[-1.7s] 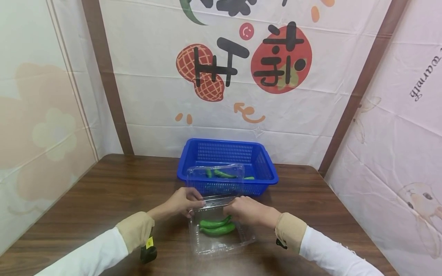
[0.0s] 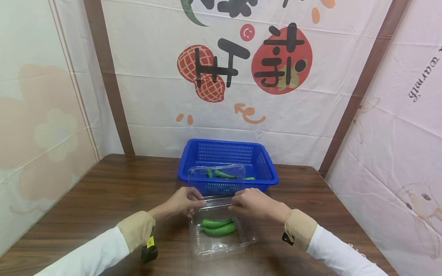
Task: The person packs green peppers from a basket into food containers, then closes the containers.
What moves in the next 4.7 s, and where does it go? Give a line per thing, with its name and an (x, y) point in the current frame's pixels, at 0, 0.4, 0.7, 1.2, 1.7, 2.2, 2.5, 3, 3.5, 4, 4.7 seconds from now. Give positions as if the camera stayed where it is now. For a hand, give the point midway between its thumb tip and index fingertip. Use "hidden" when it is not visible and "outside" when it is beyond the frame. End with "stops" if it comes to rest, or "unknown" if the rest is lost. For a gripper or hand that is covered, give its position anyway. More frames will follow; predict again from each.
right hand: (225, 209) (228, 203) (235, 190) (242, 188) (239, 175) (236, 173) (233, 174) (236, 180) (237, 181) stops

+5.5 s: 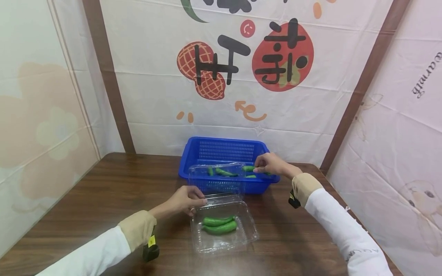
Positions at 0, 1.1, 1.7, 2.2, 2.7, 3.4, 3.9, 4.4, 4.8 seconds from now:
plump green pepper: (254, 169) (260, 175) (263, 189) (256, 200) (246, 208) (231, 218) (226, 225) (221, 229) (217, 234)
right hand: (245, 170) (252, 176) (254, 189) (248, 201) (240, 209) (227, 217) (222, 223) (215, 229) (213, 233)

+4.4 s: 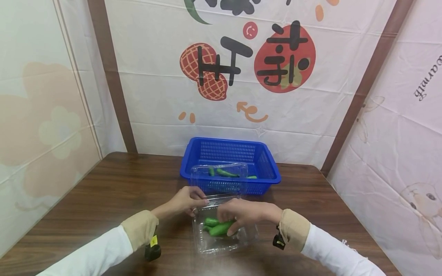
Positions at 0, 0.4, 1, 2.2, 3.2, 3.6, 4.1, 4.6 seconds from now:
plump green pepper: (222, 229) (218, 234) (216, 239) (216, 235) stops
right hand: (216, 229) (214, 233) (213, 238) (214, 232) (234, 193) (242, 180) (242, 178) (233, 173)

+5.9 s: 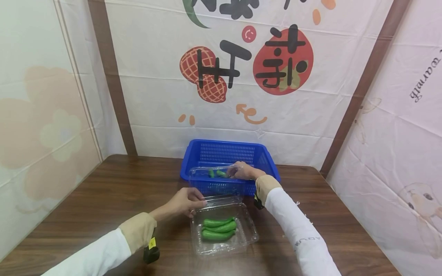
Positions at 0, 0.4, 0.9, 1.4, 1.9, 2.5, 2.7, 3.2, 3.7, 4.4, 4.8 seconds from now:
long tapered green pepper: hidden hidden hidden hidden hidden (238, 173) (239, 173) (242, 172) (245, 170) (252, 168) (256, 172)
right hand: (220, 177) (220, 178) (222, 178) (222, 178) (223, 178) (224, 177) (223, 177) (225, 168) (229, 168) (235, 165) (238, 167)

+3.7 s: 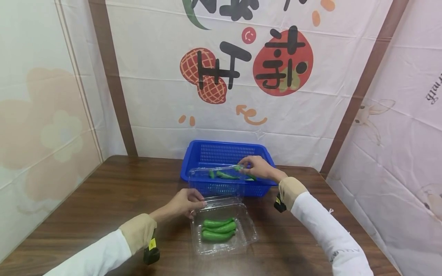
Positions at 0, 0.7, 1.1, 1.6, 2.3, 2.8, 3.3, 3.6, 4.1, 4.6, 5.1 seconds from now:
long tapered green pepper: (245, 171) (252, 169) (256, 172) (261, 181) (260, 196) (251, 204) (235, 205) (232, 206) (229, 215) (224, 236) (223, 242)
right hand: (229, 168) (235, 166) (238, 168) (242, 178) (241, 195) (230, 204) (214, 205) (214, 204) (215, 213) (219, 231) (222, 238)

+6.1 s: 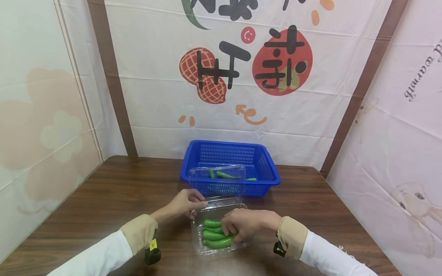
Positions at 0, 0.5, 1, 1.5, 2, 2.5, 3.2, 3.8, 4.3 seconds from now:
right hand: (222, 239) (221, 228) (229, 205) (235, 191) (239, 179) (236, 176) (236, 177) (239, 181) (236, 181)

